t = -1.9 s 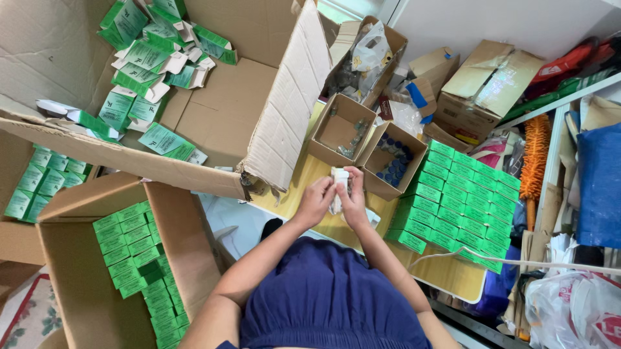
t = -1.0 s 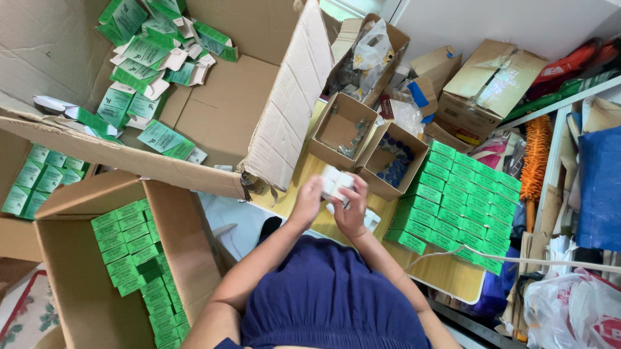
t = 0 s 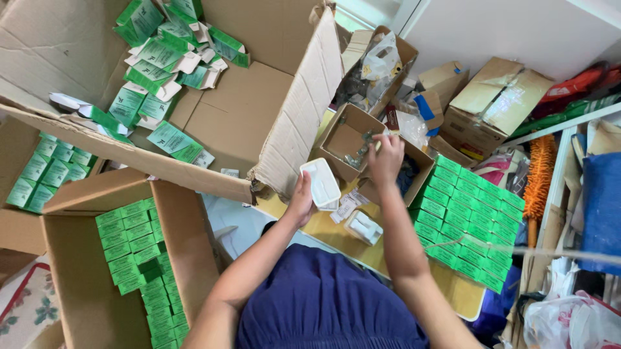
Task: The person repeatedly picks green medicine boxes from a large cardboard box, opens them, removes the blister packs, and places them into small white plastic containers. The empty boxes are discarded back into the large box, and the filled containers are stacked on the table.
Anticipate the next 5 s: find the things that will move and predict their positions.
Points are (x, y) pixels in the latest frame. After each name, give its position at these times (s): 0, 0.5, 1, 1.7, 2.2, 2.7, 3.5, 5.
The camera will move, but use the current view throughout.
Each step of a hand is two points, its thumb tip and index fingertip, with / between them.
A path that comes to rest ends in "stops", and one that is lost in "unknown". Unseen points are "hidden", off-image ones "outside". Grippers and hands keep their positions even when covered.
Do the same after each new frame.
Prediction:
white plastic tray: (320, 182) (321, 186) (348, 182) (331, 199) (321, 199) (351, 194) (321, 188) (326, 184)
glass ampoule with green label: hidden hidden (362, 190) (338, 204) (327, 204) (356, 200) (326, 193) hidden
blue-capped glass vial: hidden hidden hidden hidden hidden (380, 181) (314, 189) (317, 186)
folded paper leaflet: hidden hidden hidden hidden hidden hidden (346, 208) (328, 188)
left hand: (304, 171)/(317, 165) (304, 173)/(317, 170) (340, 166)/(354, 166) (340, 208)/(335, 183) (314, 186)/(322, 181) (337, 173)/(358, 177) (320, 202)/(320, 170) (331, 192)/(323, 164)
right hand: (370, 147)/(374, 139) (372, 139)/(370, 139) (376, 182)/(373, 178) (396, 173)/(397, 159) (386, 159)/(391, 148) (391, 183)/(389, 174) (351, 211)/(353, 205) (332, 184)/(338, 162)

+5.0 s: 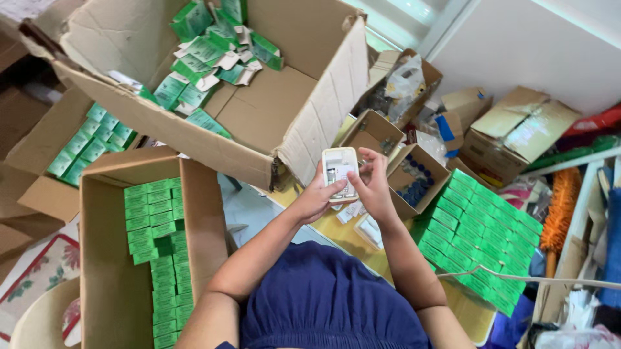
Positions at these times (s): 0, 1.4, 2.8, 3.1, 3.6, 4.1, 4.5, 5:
white plastic tray: (341, 174) (388, 141) (380, 206) (379, 206) (373, 211) hidden hidden hidden
green medicine box: (208, 124) (227, 144) (338, 246) (341, 244) (340, 245) (340, 245) (342, 248) (351, 258)
blue-capped glass vial: (332, 174) (381, 142) (373, 199) (372, 199) hidden hidden hidden hidden
folded paper leaflet: (343, 177) (390, 145) (377, 212) (378, 211) (369, 217) hidden hidden hidden
left hand: (345, 181)/(340, 155) (209, 140)/(241, 129) (345, 233)/(354, 209) (349, 232)/(357, 209) (345, 232)/(356, 211) (336, 214)/(361, 216) (344, 210)/(363, 216) (361, 215)/(382, 235)
right hand: (347, 173)/(354, 153) (393, 140)/(397, 134) (380, 212)/(393, 199) (378, 211)/(396, 201) (366, 218)/(375, 203) (385, 216)/(382, 209) (374, 222)/(373, 215) (384, 246)/(385, 242)

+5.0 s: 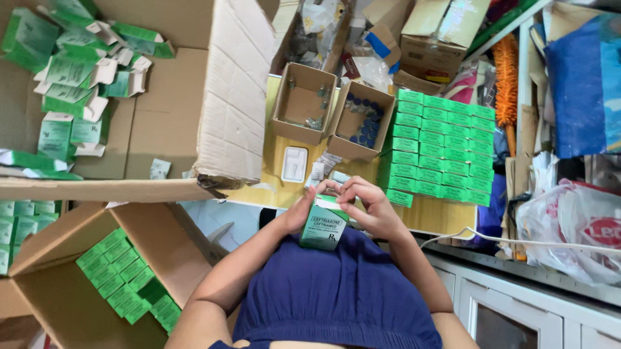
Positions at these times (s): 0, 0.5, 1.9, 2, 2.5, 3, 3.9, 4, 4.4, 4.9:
white plastic tray: (294, 164) (294, 164) (294, 164) (294, 164) (294, 158) (306, 149) (307, 144) (303, 143) (280, 148) (277, 153)
white plastic tray: hidden hidden hidden hidden hidden hidden hidden hidden (328, 137) (299, 159)
green medicine box: (324, 224) (338, 229) (425, 196) stops
left hand: (311, 185)/(341, 193) (345, 190)/(370, 197) (302, 181)/(299, 172) (299, 183)/(296, 173) (306, 171)/(293, 156) (305, 164)/(302, 162) (303, 165)/(301, 154) (305, 160)/(302, 156) (266, 152)/(270, 151) (281, 150)/(273, 146)
right hand: (343, 206)/(343, 203) (363, 219)/(360, 212) (348, 184)/(344, 175) (331, 172)/(326, 165) (313, 167)/(314, 158) (320, 140)/(303, 145) (307, 146)/(304, 141) (310, 142)/(303, 142) (340, 125)/(327, 124) (304, 144)/(317, 134)

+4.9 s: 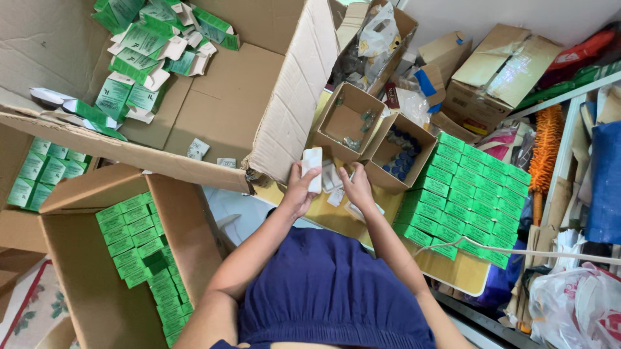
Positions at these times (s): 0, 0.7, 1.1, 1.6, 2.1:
white plastic tray: (311, 170) (314, 167) (332, 156) (350, 165) (328, 152)
glass ampoule with green label: hidden hidden (362, 148) (354, 178) (333, 160)
left hand: (318, 169)/(310, 162) (303, 164)/(321, 161) (318, 150)/(337, 147) (349, 170)/(355, 155) (325, 151)/(329, 142)
right hand: (340, 167)/(354, 161) (365, 128)/(365, 128) (379, 133)/(379, 132) (355, 166)/(363, 144) (379, 143)/(380, 140)

